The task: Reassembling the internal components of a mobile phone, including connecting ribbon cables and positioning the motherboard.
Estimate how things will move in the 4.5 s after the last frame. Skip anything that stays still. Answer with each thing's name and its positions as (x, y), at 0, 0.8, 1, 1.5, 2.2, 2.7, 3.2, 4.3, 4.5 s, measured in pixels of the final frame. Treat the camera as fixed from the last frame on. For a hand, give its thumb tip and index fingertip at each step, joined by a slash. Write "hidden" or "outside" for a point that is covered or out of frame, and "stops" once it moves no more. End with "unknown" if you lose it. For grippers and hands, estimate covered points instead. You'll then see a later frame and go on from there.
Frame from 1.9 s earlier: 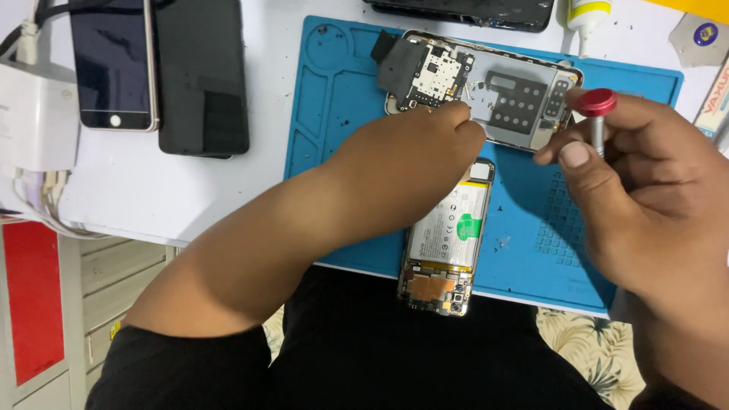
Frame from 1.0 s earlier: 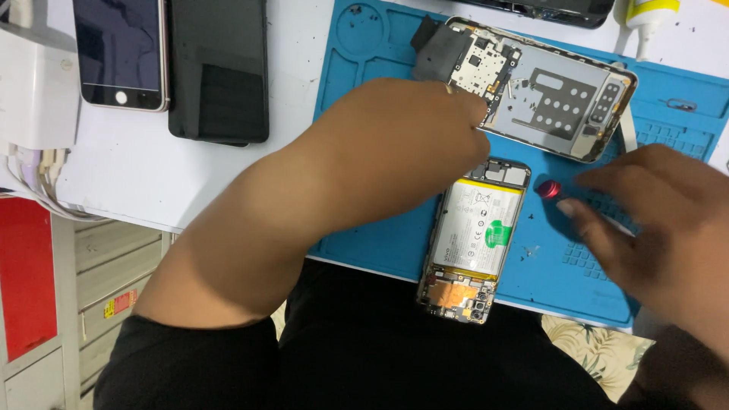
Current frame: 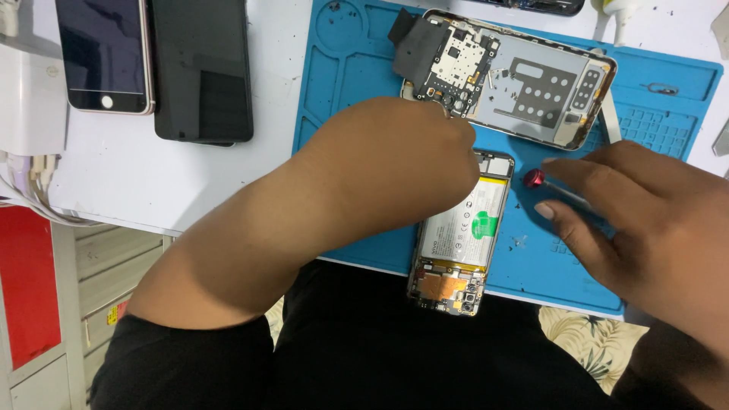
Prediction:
black speaker cover bracket: (493, 165) (493, 165) (493, 165) (496, 164) (489, 163) (490, 160) hidden (539, 102) (540, 105)
left hand: (399, 159)/(407, 192) (410, 179)/(405, 209) (411, 176)/(404, 209) (407, 168)/(411, 198) (403, 157)/(414, 176) (414, 147)/(422, 169) (419, 146)/(427, 160) (472, 103)/(513, 95) (479, 99)/(522, 78)
right hand: (551, 214)/(552, 165) (542, 228)/(538, 175) (540, 229)/(535, 178) (540, 234)/(532, 180) (512, 182)/(521, 148) (516, 178)/(521, 150) (524, 168)/(524, 151) outside outside

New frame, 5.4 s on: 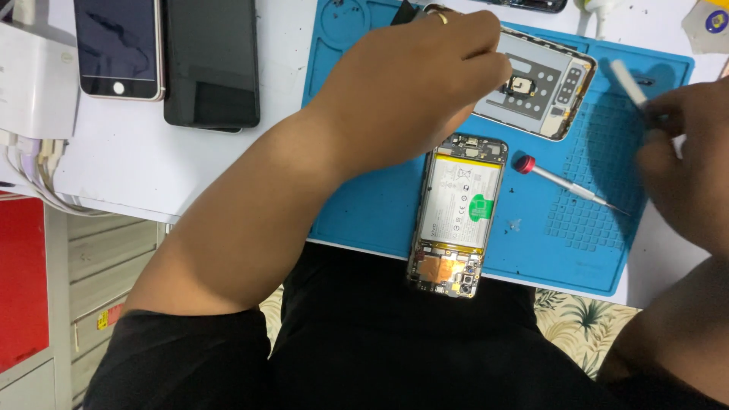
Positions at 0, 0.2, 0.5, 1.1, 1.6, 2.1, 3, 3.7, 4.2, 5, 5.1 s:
curved metal tweezers: (640, 100) (635, 103) (622, 110) (604, 138) (544, 161) (527, 153) (504, 160) (551, 145) (558, 158) (550, 160) (550, 160)
black speaker cover bracket: (516, 85) (511, 87) (501, 82) stops
left hand: (471, 94)/(490, 73) (460, 91)/(474, 84) (427, 138)/(415, 155) (466, 178)/(455, 158) (472, 129)/(452, 141) (448, 144)/(444, 123) (427, 161)/(421, 140) (431, 161)/(423, 145) (432, 168)/(435, 138) (430, 165)/(442, 144) (433, 168)/(443, 153)
right hand: (659, 139)/(653, 105) (706, 95)/(691, 95) (591, 146)/(600, 111) (536, 162)/(571, 135) (571, 164)/(565, 140) (527, 167)/(533, 145) (509, 179)/(507, 156) (547, 153)/(558, 136) (561, 172)/(565, 147) (561, 167)/(554, 147) (561, 169)/(554, 147)

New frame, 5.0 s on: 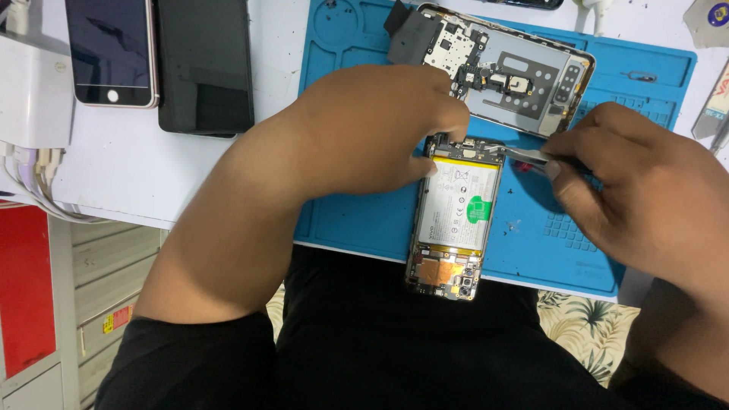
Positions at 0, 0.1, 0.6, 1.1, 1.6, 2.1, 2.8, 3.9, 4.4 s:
curved metal tweezers: (549, 159) (550, 160) (550, 159) (551, 159) (556, 159) (572, 152) (524, 135) (531, 183) (524, 203)
small circuit board with antenna cable: (472, 149) (472, 149) (472, 149) (474, 150) (479, 147) (484, 149) (483, 153) (478, 179) (474, 177)
left hand: (426, 167)/(439, 145) (430, 170)/(440, 155) (429, 169)/(444, 163) (425, 169)/(441, 147) (441, 145)/(415, 155) (444, 139)/(424, 154) (443, 147)/(433, 150) (441, 168)/(461, 145) (438, 170)/(463, 153)
right hand: (560, 167)/(553, 146) (560, 169)/(553, 147) (561, 169)/(554, 146) (564, 171)/(553, 150) (571, 170)/(562, 152) (591, 160)/(582, 153) (515, 160)/(518, 124) (515, 200)/(532, 169) (495, 204)/(551, 206)

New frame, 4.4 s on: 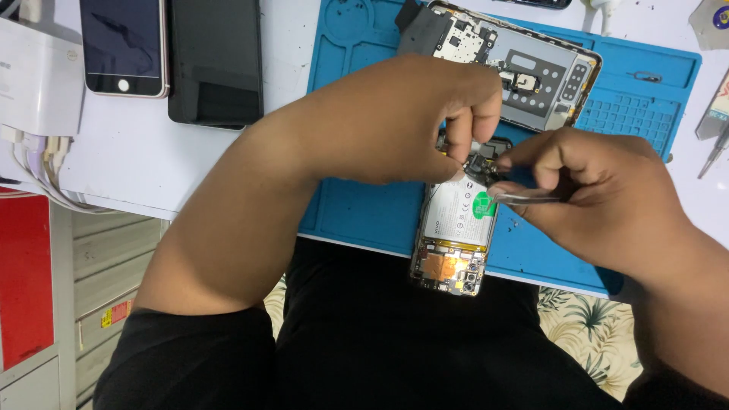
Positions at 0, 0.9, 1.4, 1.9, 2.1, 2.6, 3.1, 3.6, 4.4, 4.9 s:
curved metal tweezers: (530, 197) (566, 204) (595, 231) (614, 265) (625, 278) (629, 293) (591, 294) (576, 286) (576, 101) (580, 95)
small circuit board with antenna cable: (482, 170) (493, 159) (519, 169) (529, 196) (531, 207) (533, 207) (521, 211) (520, 219) (544, 114) (546, 104)
left hand: (446, 162)/(472, 145) (476, 178)/(406, 167) (419, 248)/(415, 252) (411, 251)/(413, 259) (412, 251)/(412, 258) (407, 244)/(407, 254) (418, 262)/(406, 264) (413, 269)/(407, 262) (399, 53)/(397, 79) (404, 118)/(411, 77)
right hand: (501, 198)/(557, 200) (534, 191)/(562, 189) (542, 185)/(577, 207) (536, 204)/(605, 245) (539, 219)/(604, 243) (579, 244)/(614, 251) (540, 232)/(575, 260) (529, 224)/(570, 244) (555, 105)/(570, 87) (568, 99)/(575, 77)

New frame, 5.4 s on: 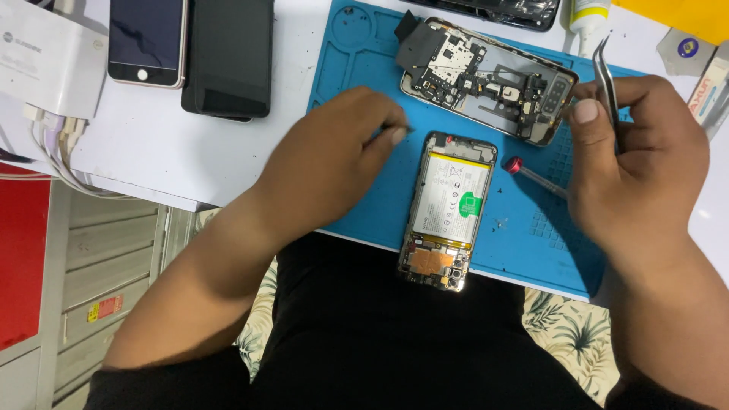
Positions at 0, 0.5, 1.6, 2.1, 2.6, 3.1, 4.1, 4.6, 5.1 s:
open phone body with battery: (448, 211) (448, 211) (448, 211) (448, 211) (448, 211) (448, 211) (456, 197) (474, 83) (475, 103)
curved metal tweezers: (607, 93) (597, 119) (568, 86) (582, 96) (698, 61) (650, 65) (574, 113) (633, 106) (632, 95)
small rectangular silver speaker: (404, 130) (530, 111) (523, 78) (512, 73) (597, 62) (604, 85) (607, 78) stops
left hand: (396, 133)/(400, 134) (526, 106)/(497, 113) (486, 85)/(474, 97) (497, 87)/(504, 79) (510, 102)/(523, 65) (423, 268)/(483, 261) (431, 246)/(439, 253) (440, 69)/outside outside
right hand: (586, 101)/(588, 101) (514, 122)/(540, 100) (537, 73)/(534, 92) (526, 90)/(525, 73) (614, 50)/(641, 80) (624, 82)/(617, 72) (515, 149)/(500, 121) (565, 152)/(575, 113) (630, 108)/(584, 90)

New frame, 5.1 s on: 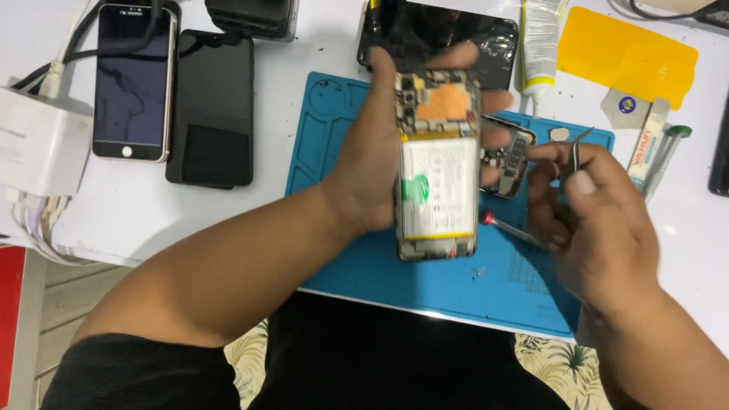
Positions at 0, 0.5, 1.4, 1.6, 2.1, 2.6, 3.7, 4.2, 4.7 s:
open phone body with battery: (437, 165) (451, 182) (452, 207) (453, 207) (451, 206) (452, 214) (454, 208) (447, 209) (448, 212)
curved metal tweezers: (575, 162) (552, 194) (530, 204) (528, 198) (527, 203) (525, 210) (506, 192) (488, 201) (478, 197)
left hand: (379, 55)/(477, 49) (420, 85)/(511, 130) (446, 103)/(510, 172) (449, 105)/(512, 166) (448, 104)/(513, 159) (450, 113)/(530, 170) (439, 107)/(527, 161) (434, 104)/(515, 164) (434, 111)/(510, 163)
right hand: (573, 177)/(534, 153) (511, 210)/(504, 180) (488, 206)/(497, 198) (484, 205)/(493, 207) (484, 204)/(493, 198) (482, 212)/(485, 204) (518, 211)/(512, 167) (486, 214)/(494, 191) (488, 223)/(491, 201)

